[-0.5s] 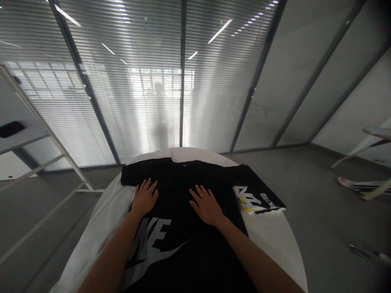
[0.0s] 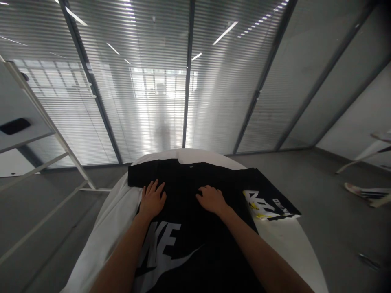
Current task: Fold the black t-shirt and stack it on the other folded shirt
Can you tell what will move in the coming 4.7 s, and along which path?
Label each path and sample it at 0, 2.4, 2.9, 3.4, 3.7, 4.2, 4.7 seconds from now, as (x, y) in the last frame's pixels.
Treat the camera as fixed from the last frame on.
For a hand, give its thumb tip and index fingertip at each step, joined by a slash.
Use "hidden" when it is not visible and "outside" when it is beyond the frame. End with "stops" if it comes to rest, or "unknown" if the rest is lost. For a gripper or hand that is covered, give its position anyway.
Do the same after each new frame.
black Nike t-shirt: (189, 225) (191, 217) (191, 218) (194, 216) stops
left hand: (163, 193)/(164, 183) (135, 164)/(131, 160) (135, 166)/(131, 161) (166, 164)/(165, 160) (171, 174)/(173, 167) (166, 170)/(163, 162) (158, 164)/(160, 160)
right hand: (197, 194)/(198, 190) (181, 188)/(181, 181) (181, 188)/(181, 181) (181, 188)/(182, 183) (182, 189)/(184, 174) (179, 190)/(179, 179) (177, 190)/(178, 177)

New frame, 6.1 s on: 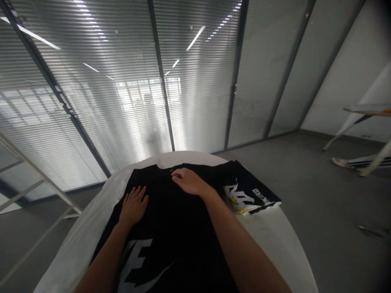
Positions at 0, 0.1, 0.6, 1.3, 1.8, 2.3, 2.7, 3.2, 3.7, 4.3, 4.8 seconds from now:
black Nike t-shirt: (170, 228) (170, 228) (173, 228) (174, 229) (175, 230) (175, 229) (175, 230) (175, 229) (175, 229) (170, 231) (157, 233)
right hand: (175, 177)/(171, 177) (198, 165)/(197, 166) (227, 168)/(235, 168) (215, 163)/(214, 154) (196, 177)/(196, 169) (193, 182)/(198, 174) (191, 183)/(194, 175) (206, 181)/(206, 180) (205, 181)/(204, 182) (193, 177)/(190, 174) unknown

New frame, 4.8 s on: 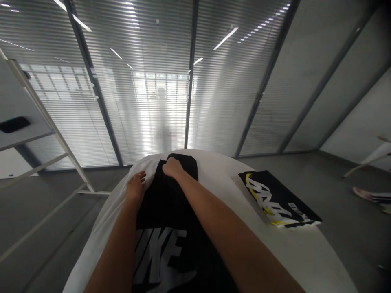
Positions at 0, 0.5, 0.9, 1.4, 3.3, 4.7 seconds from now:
black Nike t-shirt: (186, 227) (173, 226) (176, 229) (177, 231) (202, 232) (211, 248)
left hand: (140, 175)/(146, 171) (145, 176)/(150, 172) (157, 181)/(155, 174) (155, 182)/(158, 176) (187, 200)/(182, 190) (183, 264)/(179, 245)

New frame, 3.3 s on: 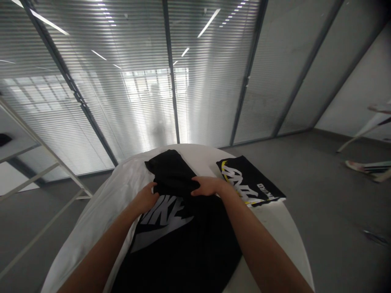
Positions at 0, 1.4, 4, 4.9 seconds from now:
black Nike t-shirt: (177, 220) (180, 232) (184, 226) (183, 236)
left hand: (159, 192)/(158, 184) (142, 249)/(146, 233) (155, 170)/(155, 166) (151, 180)/(153, 174)
right hand: (193, 195)/(190, 182) (241, 263)/(226, 227) outside outside

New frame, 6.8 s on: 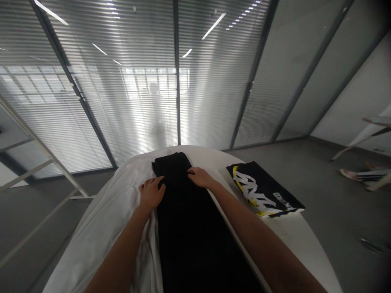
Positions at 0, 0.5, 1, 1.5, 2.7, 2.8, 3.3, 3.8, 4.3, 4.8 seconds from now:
black Nike t-shirt: (188, 223) (187, 219) (186, 219) (186, 217) (188, 213) (188, 213) (189, 210) (189, 209) (189, 211) (190, 216)
left hand: (163, 184)/(163, 176) (162, 184)/(163, 177) (157, 180)/(157, 174) (157, 169)/(155, 172) (162, 166)/(160, 161) (162, 166)/(160, 160) (163, 166)/(163, 158) (166, 164)/(166, 156) (163, 169)/(161, 163) (164, 172)/(164, 170)
right hand: (189, 175)/(187, 172) (191, 168)/(189, 164) (191, 167)/(188, 164) (189, 170)/(189, 162) (192, 163)/(193, 151) (193, 162)/(193, 152) (194, 155)/(194, 154) (197, 155)/(197, 151) (200, 158)/(204, 155) (201, 161)/(201, 161)

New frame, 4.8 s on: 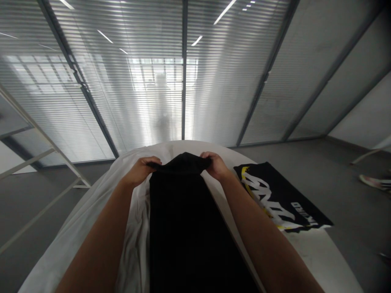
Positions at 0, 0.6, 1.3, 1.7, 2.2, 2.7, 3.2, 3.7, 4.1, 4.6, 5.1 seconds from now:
left hand: (161, 169)/(161, 167) (159, 173)/(166, 177) (177, 174)/(173, 166) (177, 174)/(173, 166) (176, 174)/(171, 165) (175, 173)/(170, 166) (160, 170)/(158, 169) (159, 156)/(158, 153) (159, 155)/(157, 152) stops
right hand: (204, 159)/(204, 159) (200, 169)/(195, 172) (195, 165)/(197, 166) (197, 162)/(197, 159) (194, 161)/(197, 157) (185, 170)/(187, 164) (194, 169)/(194, 166) (200, 152)/(201, 150) stops

